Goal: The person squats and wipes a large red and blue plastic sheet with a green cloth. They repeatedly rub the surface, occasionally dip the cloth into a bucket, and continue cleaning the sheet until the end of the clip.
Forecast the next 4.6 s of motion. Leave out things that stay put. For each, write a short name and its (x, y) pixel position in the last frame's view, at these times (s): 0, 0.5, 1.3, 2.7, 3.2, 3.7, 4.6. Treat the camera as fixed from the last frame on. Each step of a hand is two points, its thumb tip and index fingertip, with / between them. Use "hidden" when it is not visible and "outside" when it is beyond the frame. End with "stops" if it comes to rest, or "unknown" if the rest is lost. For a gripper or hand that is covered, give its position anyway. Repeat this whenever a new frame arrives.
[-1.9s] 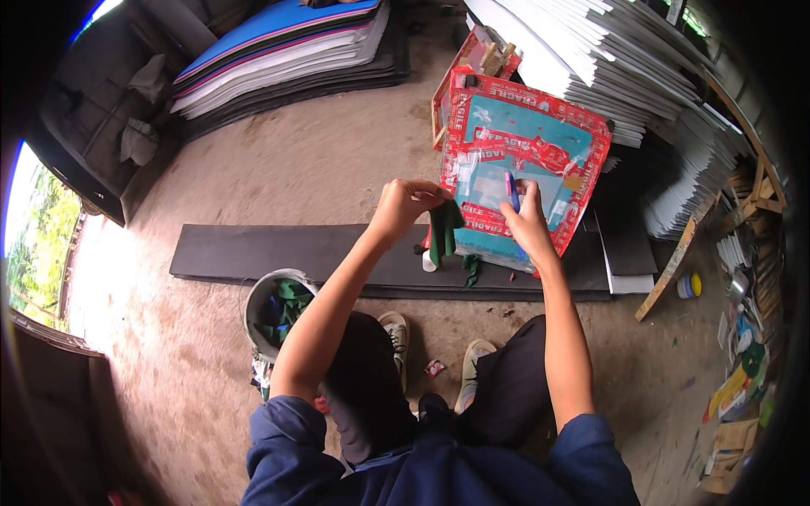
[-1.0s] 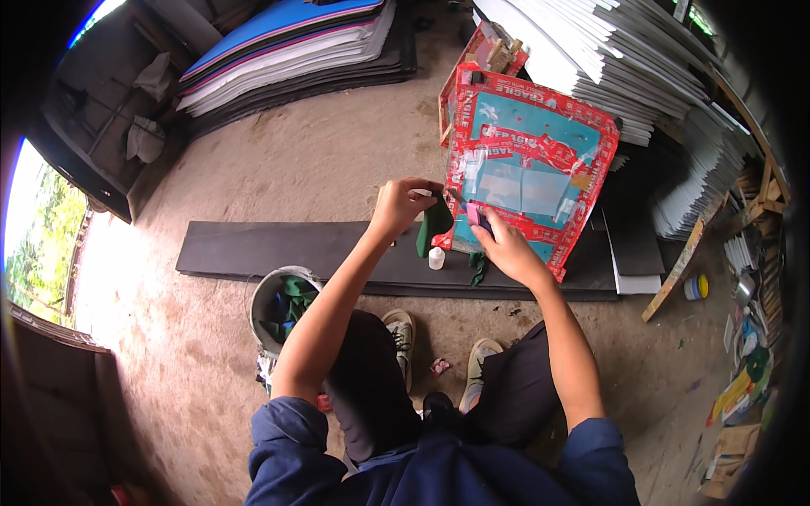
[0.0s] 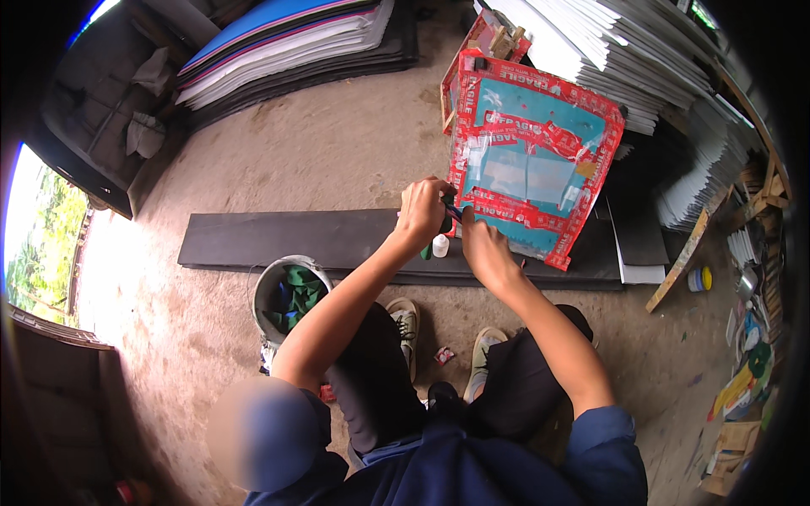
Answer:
blue utility knife: (456, 214) (463, 221) (498, 207) (543, 186) (532, 196) (527, 202) (480, 212)
long green cloth strip: (442, 225) (436, 232) (435, 231) (471, 216) (459, 225) (467, 225) (439, 209)
left hand: (436, 201)/(452, 193) (446, 216)/(461, 201) (441, 208)/(451, 197) (471, 204)/(464, 185) (465, 209)/(482, 198) (466, 220)/(474, 200) (443, 203)/(444, 176)
right hand: (470, 228)/(472, 220) (471, 234)/(474, 228) (479, 209)/(486, 206) (525, 184)/(532, 178) (516, 186)/(520, 185) (515, 196)/(524, 187) (486, 221)/(494, 214)

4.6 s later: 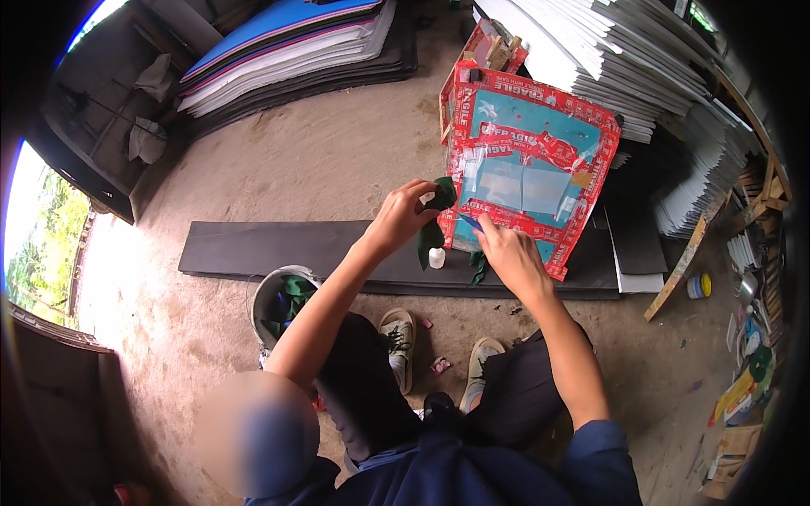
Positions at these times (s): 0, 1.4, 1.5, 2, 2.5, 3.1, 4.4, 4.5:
blue utility knife: (473, 224) (470, 230) (457, 244) (506, 269) (418, 225) (405, 239) (402, 261) (402, 261)
long green cloth strip: (433, 221) (446, 244) (433, 241) (363, 232) (386, 263) hidden hidden hidden
left hand: (437, 215)/(438, 189) (443, 229)/(451, 211) (428, 221)/(437, 204) (353, 206)/(358, 192) (380, 242)/(386, 226) (332, 268)/(324, 248) (409, 264)/(410, 253) (407, 263)/(408, 253)
right hand: (479, 233)/(487, 226) (474, 245)/(476, 240) (469, 246)/(470, 243) (507, 275)/(516, 272) (396, 228)/(406, 219) (388, 244)/(396, 237) (485, 274)/(497, 276) (481, 274)/(494, 274)

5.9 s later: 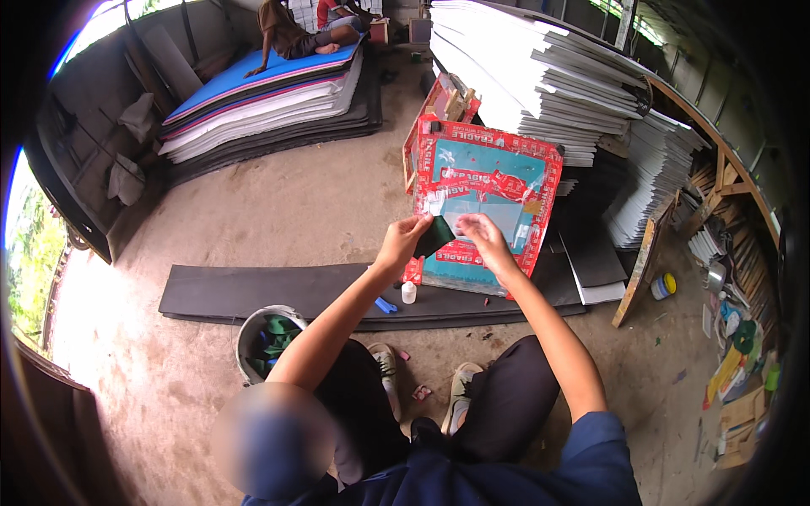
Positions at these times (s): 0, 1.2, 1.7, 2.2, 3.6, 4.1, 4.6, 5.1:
crumpled green rag: (434, 237) (445, 266) (441, 255) (441, 258) (489, 192) (473, 210) (491, 186) (470, 216)
small white plastic bottle: (409, 292) (409, 296) (425, 279) (431, 275) (419, 287) stops
left hand: (433, 219)/(438, 227) (410, 309)/(405, 289) (429, 290)/(420, 273) (428, 286)/(426, 269) (408, 198)/(417, 203) (411, 198)/(417, 212) stops
right hand: (465, 223)/(462, 222) (447, 280)/(449, 279) (445, 275)/(444, 272) (448, 275)/(444, 275) (492, 230)/(488, 205) (486, 246)/(471, 225) (483, 241)/(475, 212) (479, 251)/(465, 230)

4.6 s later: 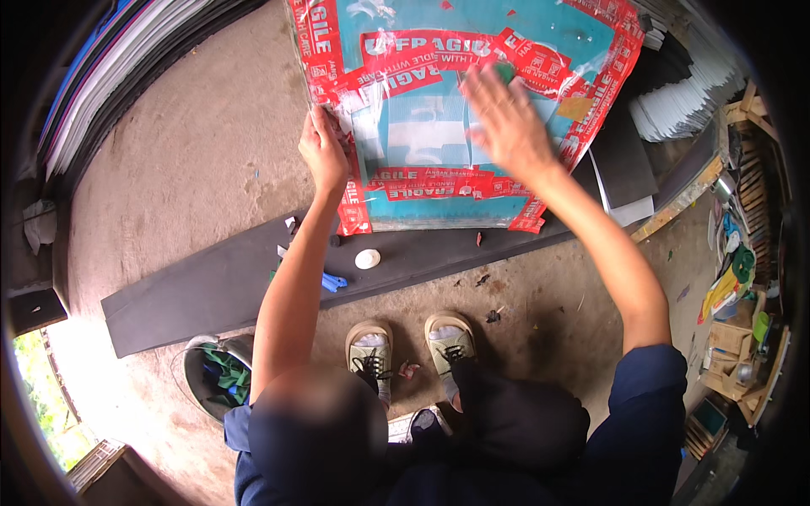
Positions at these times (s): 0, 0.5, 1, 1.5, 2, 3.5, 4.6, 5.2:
crumpled green rag: (499, 75) (454, 146) (471, 91) (431, 148) (413, 160) (500, 146) (427, 185) (404, 85)
right hand: (468, 153)/(449, 107) (462, 171)/(434, 142) (447, 154)/(423, 115) (434, 175)/(404, 152) (426, 165)/(390, 148) (476, 181)/(463, 146) (433, 206)/(407, 174) (403, 147)/(380, 108)

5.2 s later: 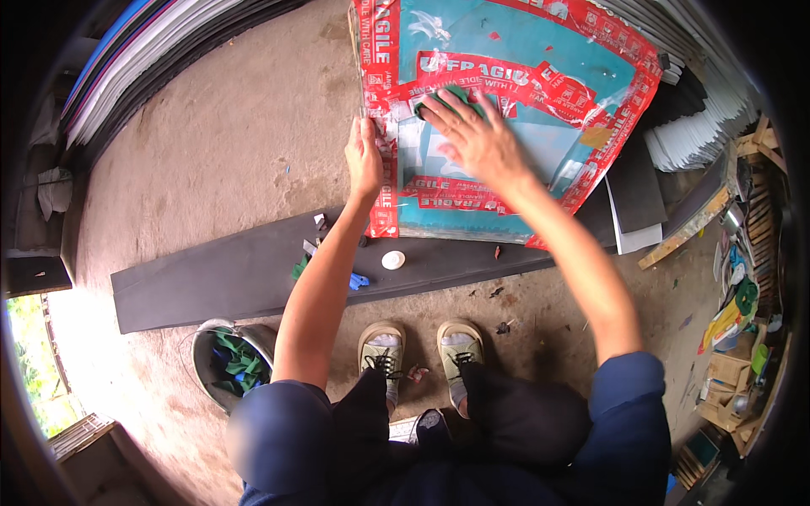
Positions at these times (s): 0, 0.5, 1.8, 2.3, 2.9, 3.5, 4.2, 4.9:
small green cloth piece: (300, 268) (300, 268) (300, 268) (311, 260) (460, 207) (473, 117) (428, 130) (430, 133)
crumpled green rag: (447, 101) (463, 185) (451, 254) stops
left hand: (363, 118)/(378, 124) (368, 118)/(375, 116) (309, 220)/(297, 212) (315, 254)/(304, 250) (389, 212)/(382, 202) (381, 129)/(380, 125) stops
right hand: (439, 159)/(423, 120) (472, 209)/(457, 177) (468, 235)/(457, 217) (431, 223)/(418, 211) (481, 189)/(479, 182) (462, 155)/(467, 116) (446, 167)/(422, 134) (448, 152)/(445, 125)

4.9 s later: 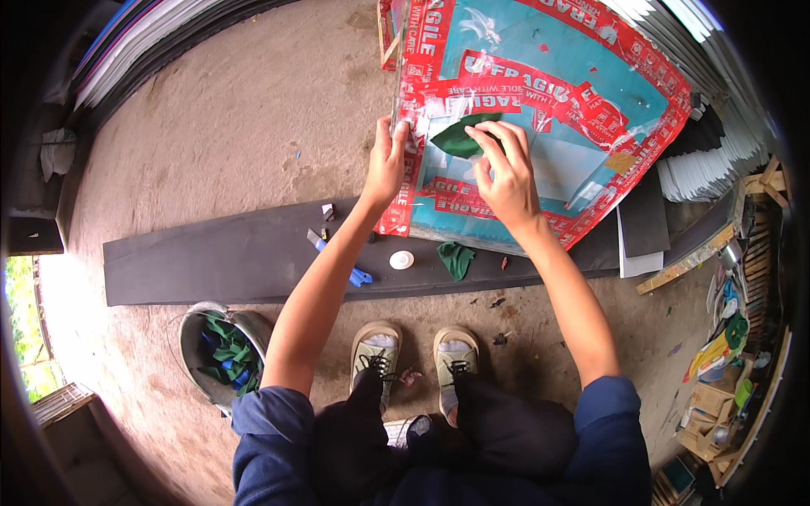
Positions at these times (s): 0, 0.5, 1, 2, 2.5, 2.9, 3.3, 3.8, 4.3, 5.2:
small green cloth piece: (462, 135) (480, 140) (496, 144) (508, 129) (474, 159) (495, 205) (502, 203) (522, 205) (524, 202) (516, 151)
left hand: (402, 123)/(404, 120) (401, 122)/(402, 117) (406, 124)/(405, 118) (397, 129)/(390, 119) (394, 128)/(384, 121) (391, 126)/(384, 118) (383, 128)/(371, 118) (376, 130)/(358, 122) (390, 126)/(370, 118) (401, 129)/(397, 125)
right hand: (473, 156)/(475, 129) (480, 150)/(475, 146) (500, 164)/(494, 161) (515, 143)/(508, 108) (468, 166)/(473, 126) (484, 204)/(482, 164) (482, 207)/(493, 164) (501, 201)/(540, 170) (507, 199)/(543, 174) (511, 169)/(513, 167)

